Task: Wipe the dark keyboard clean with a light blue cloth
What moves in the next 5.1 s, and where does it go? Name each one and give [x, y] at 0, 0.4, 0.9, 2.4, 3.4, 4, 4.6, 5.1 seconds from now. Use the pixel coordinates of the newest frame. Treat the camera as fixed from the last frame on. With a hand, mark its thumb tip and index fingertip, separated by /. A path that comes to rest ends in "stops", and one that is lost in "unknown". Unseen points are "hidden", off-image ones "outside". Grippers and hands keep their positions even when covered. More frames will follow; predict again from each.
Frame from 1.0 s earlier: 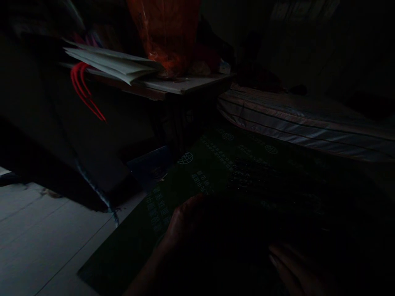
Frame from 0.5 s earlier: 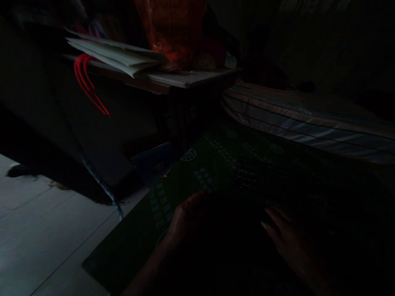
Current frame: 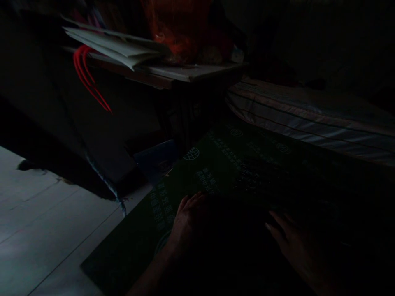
small black keycap: hidden hidden hidden [245, 156] [224, 194] [220, 202] stops
left hand: [204, 212]/[211, 204] [207, 214]/[213, 206] [208, 212]/[213, 205] [208, 210]/[207, 198] [194, 204]/[201, 200] stops
right hand: [269, 225]/[268, 215] [271, 228]/[271, 217] [273, 226]/[272, 217] [245, 158]/[242, 156] [226, 197]/[221, 201] [222, 204]/[219, 210] stops

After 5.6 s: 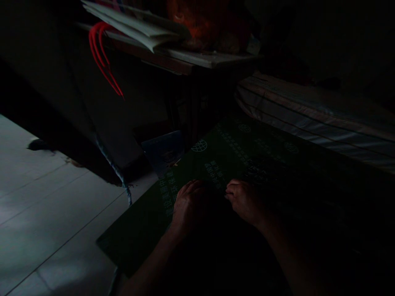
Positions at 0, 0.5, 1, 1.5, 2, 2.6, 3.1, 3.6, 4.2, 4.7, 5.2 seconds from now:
left hand: [203, 196]/[207, 193] [215, 200]/[222, 193] [216, 203]/[224, 192] [216, 203]/[224, 192] [218, 204]/[224, 193] [216, 203]/[222, 193] [216, 205]/[224, 194] [216, 204]/[223, 193] [212, 200]/[216, 190] [210, 198]/[215, 191] [205, 194]/[211, 186]
right hand: [227, 196]/[228, 202] [228, 196]/[230, 204] [230, 194]/[227, 202] [230, 197]/[223, 194] [229, 199]/[222, 194] [230, 198]/[222, 197] [248, 208]/[243, 201] [258, 215]/[253, 208] [259, 214]/[252, 208] [259, 212]/[251, 207] [257, 211]/[249, 205]

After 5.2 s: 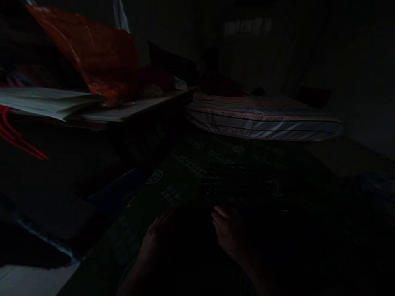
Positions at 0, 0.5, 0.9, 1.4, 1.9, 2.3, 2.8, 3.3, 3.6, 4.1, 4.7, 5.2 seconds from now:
left hand: [170, 227]/[176, 215] [171, 229]/[176, 214] [173, 226]/[179, 213] [174, 223]/[180, 213] [175, 223]/[180, 212] [178, 221]/[183, 212] [182, 217]/[188, 208] stops
right hand: [217, 221]/[210, 218] [216, 220]/[211, 220] [219, 218]/[212, 217] [220, 217]/[214, 216] [220, 217]/[214, 215] [221, 217]/[215, 216] stops

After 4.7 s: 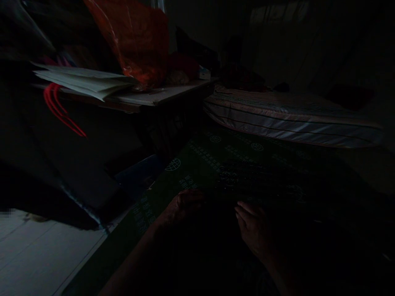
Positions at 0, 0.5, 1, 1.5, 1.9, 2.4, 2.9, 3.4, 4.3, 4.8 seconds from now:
small black keycap: hidden hidden hidden hidden hidden hidden hidden hidden [229, 162] [227, 191]
right hand: [240, 213]/[234, 210] [240, 214]/[233, 210] [239, 214]/[233, 210] [239, 211]/[233, 208] [240, 182]/[237, 181] [232, 169]/[231, 172] [235, 163]/[232, 164] [229, 162]/[229, 164] [230, 163]/[229, 163] [228, 194]/[226, 193]

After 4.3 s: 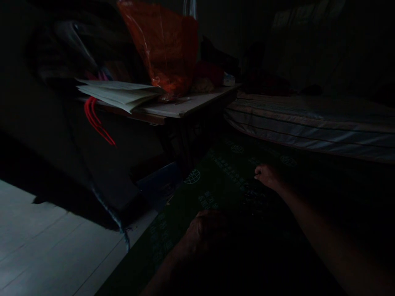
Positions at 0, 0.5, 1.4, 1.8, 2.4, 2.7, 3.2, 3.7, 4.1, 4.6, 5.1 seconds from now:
small black keycap: [256, 175] [258, 217] [237, 254] [235, 253] [236, 252] [244, 249] [256, 232] [246, 233] stops
left hand: [229, 235]/[235, 231] [229, 235]/[234, 230] [239, 260]/[244, 258] [241, 261]/[246, 261] [240, 260]/[245, 258] [234, 244]/[238, 241] [225, 228]/[230, 224] [225, 227]/[229, 224] [227, 230]/[231, 225] [236, 242]/[241, 231] [238, 246]/[245, 234]
right hand: [257, 177]/[255, 177] [259, 221]/[256, 219] [241, 258]/[236, 259] [240, 257]/[236, 263] [242, 256]/[237, 262] [250, 251]/[242, 254] [258, 235]/[251, 234] [248, 237]/[243, 236] stops

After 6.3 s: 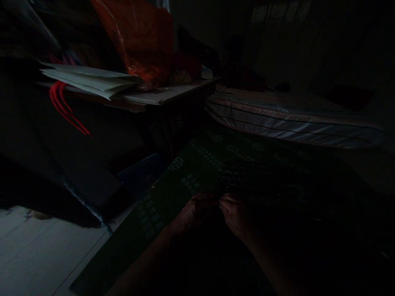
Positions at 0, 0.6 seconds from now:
right hand: [223, 205]/[219, 212] [232, 202]/[226, 199]

